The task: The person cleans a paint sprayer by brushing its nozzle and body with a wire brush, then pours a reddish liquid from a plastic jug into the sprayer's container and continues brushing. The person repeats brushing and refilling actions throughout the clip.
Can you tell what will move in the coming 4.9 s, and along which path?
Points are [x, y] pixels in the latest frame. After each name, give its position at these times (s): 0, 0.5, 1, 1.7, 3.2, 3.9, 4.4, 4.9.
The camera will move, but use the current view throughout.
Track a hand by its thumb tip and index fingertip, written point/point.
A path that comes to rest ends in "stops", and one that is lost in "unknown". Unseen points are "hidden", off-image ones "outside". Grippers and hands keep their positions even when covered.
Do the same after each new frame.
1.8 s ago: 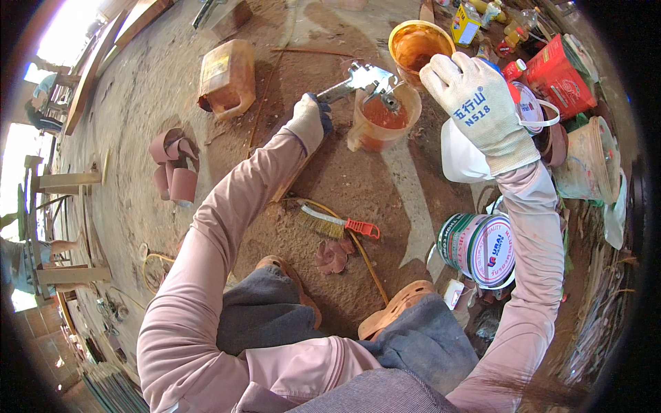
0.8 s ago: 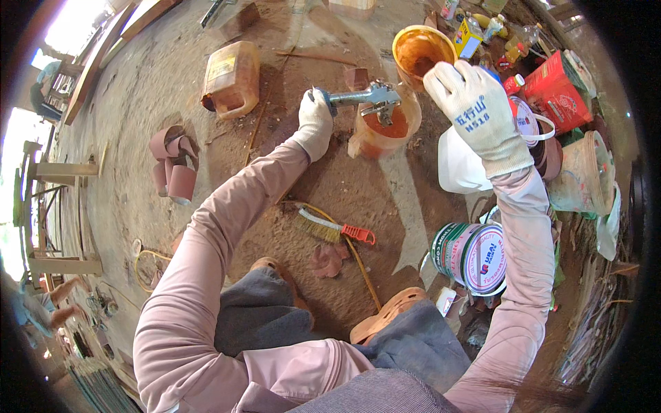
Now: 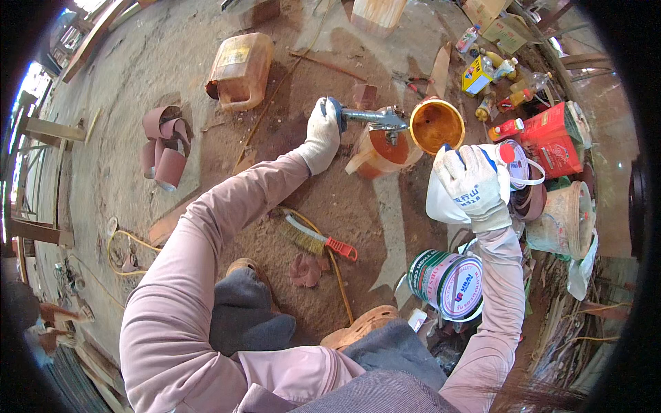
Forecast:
silver metal spray gun: [381, 119] [380, 102] [373, 89] [375, 86] [379, 87] [388, 88] [380, 86] [348, 56]
orange-stained sprayer paint cup: [437, 125] [439, 129] [441, 131] [433, 145] [433, 145] [429, 143] [402, 146] [376, 135]
left hand: [330, 96]/[337, 107] [322, 93]/[334, 101] [321, 102]/[329, 107] [327, 106]/[331, 110] [327, 99]/[336, 107] [323, 73]/[335, 83] [313, 74]/[325, 81] [270, 67]/[284, 77]
right hand: [449, 171]/[443, 154] [469, 166]/[462, 140] [475, 158]/[472, 139] [462, 153]/[463, 155] [460, 158]/[462, 158] [459, 161]/[461, 153] [435, 181]/[431, 172] [443, 163]/[434, 145]

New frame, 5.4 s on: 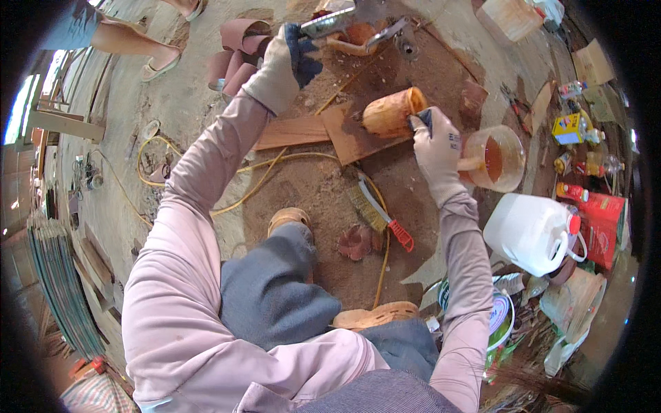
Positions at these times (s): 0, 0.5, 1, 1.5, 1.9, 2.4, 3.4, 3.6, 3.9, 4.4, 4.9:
silver metal spray gun: [362, 15] [346, 49] [359, 59] [362, 62] [373, 70] [379, 82] [360, 129] [342, 127] [341, 127] [344, 129] [335, 123]
orange-stained sprayer paint cup: [393, 113] [374, 122] [373, 124] [377, 77] stops
wire brush with red handle: [383, 216] [383, 216] [383, 216] [383, 216] [383, 216] [383, 216] [383, 216] [383, 216] [379, 213] [406, 203] [391, 124]
left hand: [294, 22]/[305, 35] [300, 70]/[299, 73] [309, 76]/[308, 81] [312, 78]/[313, 81] [321, 75]/[326, 85] [334, 109]/[330, 112] [317, 145]/[326, 146] [302, 141]/[310, 147] [316, 138]/[318, 150] [327, 152]/[328, 156] [321, 143]/[319, 136]
right hand: [414, 120]/[421, 122] [402, 114]/[407, 122] [408, 123]/[408, 125] [428, 133]/[427, 132] [435, 146]/[428, 145] [425, 158]/[419, 156] [344, 196]/[362, 178] [374, 229]/[388, 205] [384, 239]/[399, 217] [410, 226]/[422, 219] [390, 143]/[400, 125]

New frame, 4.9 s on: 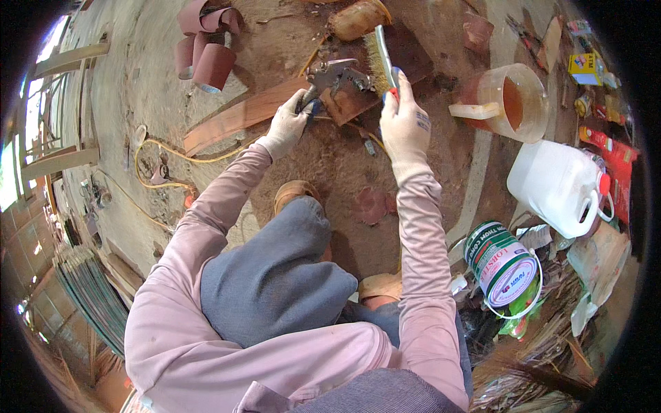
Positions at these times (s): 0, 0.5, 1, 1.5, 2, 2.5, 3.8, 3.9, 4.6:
silver metal spray gun: [325, 80] [325, 73] [316, 74] [314, 72] stops
wire brush with red handle: [385, 72] [399, 77] [404, 105] [407, 88] [412, 90] [411, 136] [406, 93] [408, 102] [409, 109]
left hand: [313, 104]/[310, 97] [306, 101]/[303, 86] [302, 98]/[297, 84] [300, 98]/[295, 82] [302, 93]/[294, 77] [297, 90]/[291, 75] [295, 99]/[290, 83] [293, 98]/[288, 83] [300, 94]/[294, 79]
right hand: [389, 93]/[398, 71] [384, 98]/[392, 80] [376, 126]/[389, 108] [377, 110]/[387, 94] [382, 113]/[392, 96] [379, 150]/[390, 129] [377, 116]/[387, 98] [369, 128]/[380, 109] [371, 135]/[383, 115]

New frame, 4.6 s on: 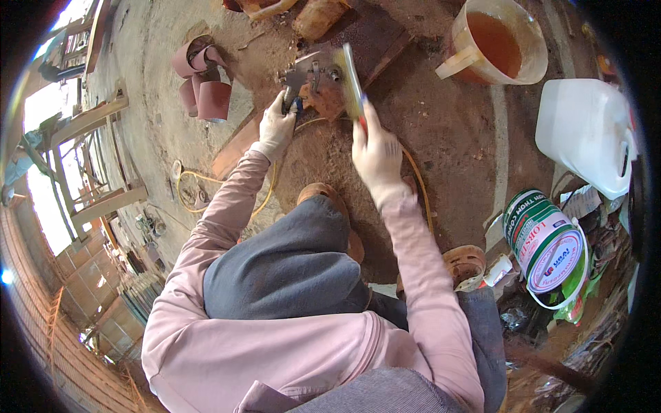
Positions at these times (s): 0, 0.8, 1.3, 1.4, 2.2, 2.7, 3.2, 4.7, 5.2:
silver metal spray gun: [299, 77] [278, 68] [293, 77] [294, 80] [299, 81] [303, 77] [298, 79] stops
wire brush with red handle: [355, 91] [378, 94] [368, 96] [369, 96] [378, 98] [324, 40] [322, 82] [335, 82] [336, 60]
left hand: [295, 104]/[286, 91] [257, 88]/[274, 97] [278, 105]/[277, 134] [280, 108]/[279, 137] [278, 81]/[265, 73] [280, 73]/[262, 65] [281, 78]/[258, 70] [282, 74]/[257, 64] [276, 75]/[260, 68]
right hand: [360, 125]/[366, 101] [379, 128]/[396, 108] [371, 128]/[382, 112] [371, 128]/[382, 112] [386, 125]/[398, 106] [344, 74]/[342, 50] [337, 114]/[332, 90] [341, 115]/[342, 86] [338, 97]/[344, 70]

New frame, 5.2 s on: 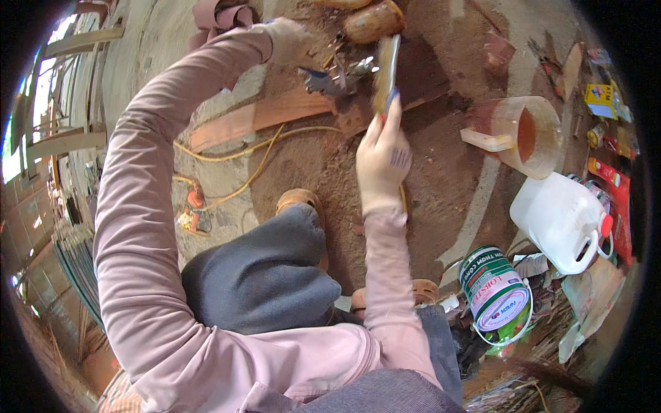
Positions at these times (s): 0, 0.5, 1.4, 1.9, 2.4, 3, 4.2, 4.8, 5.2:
silver metal spray gun: [327, 82] [337, 81] [352, 77] [348, 83] [343, 93] [347, 96] [351, 89] [349, 81] [365, 71]
wire brush with red handle: [389, 85] [377, 98] [394, 79] [435, 130] [413, 143] [405, 94] [404, 107] [367, 69] [422, 97]
left hand: [310, 65]/[296, 50] [320, 65]/[302, 50] [315, 82]/[319, 74] [309, 101]/[320, 79] [334, 123]/[316, 99] [344, 133]/[342, 129] [346, 125]/[345, 120] [346, 105]/[342, 106] [346, 91]/[336, 78]
right hand: [374, 119]/[392, 97] [373, 141]/[384, 121] [388, 131]/[397, 99] [420, 160]/[440, 142] [400, 171]/[419, 153] [393, 129]/[411, 104] [402, 149]/[416, 124] [383, 112]/[384, 86] [431, 144]/[432, 117]

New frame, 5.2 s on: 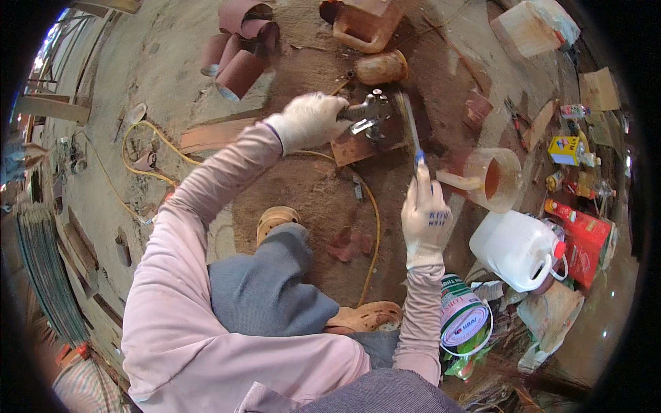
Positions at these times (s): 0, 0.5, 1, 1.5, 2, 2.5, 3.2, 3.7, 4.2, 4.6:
silver metal spray gun: [368, 110] [389, 104] [368, 85] [337, 124] [344, 135] [348, 135] [421, 128] [478, 130] [492, 152] [495, 158]
wire brush with red handle: [413, 140] [403, 103] [408, 171] [415, 169] [456, 178] [502, 263] [525, 263] [525, 277] stops
left hand: [349, 125]/[341, 112] [361, 119]/[357, 106] [353, 86]/[341, 80] [336, 163]/[339, 155] [328, 129]/[350, 136] [329, 128]/[348, 130] [418, 124]/[417, 121] [473, 126]/[477, 126] [500, 163]/[498, 146] [502, 159]/[508, 150]
right hand: [414, 180]/[419, 158] [400, 156]/[406, 130] [400, 195]/[417, 179] [403, 195]/[422, 181] [450, 211]/[467, 190] [496, 292]/[510, 272] [518, 292]/[535, 274] [513, 307]/[529, 292] stops

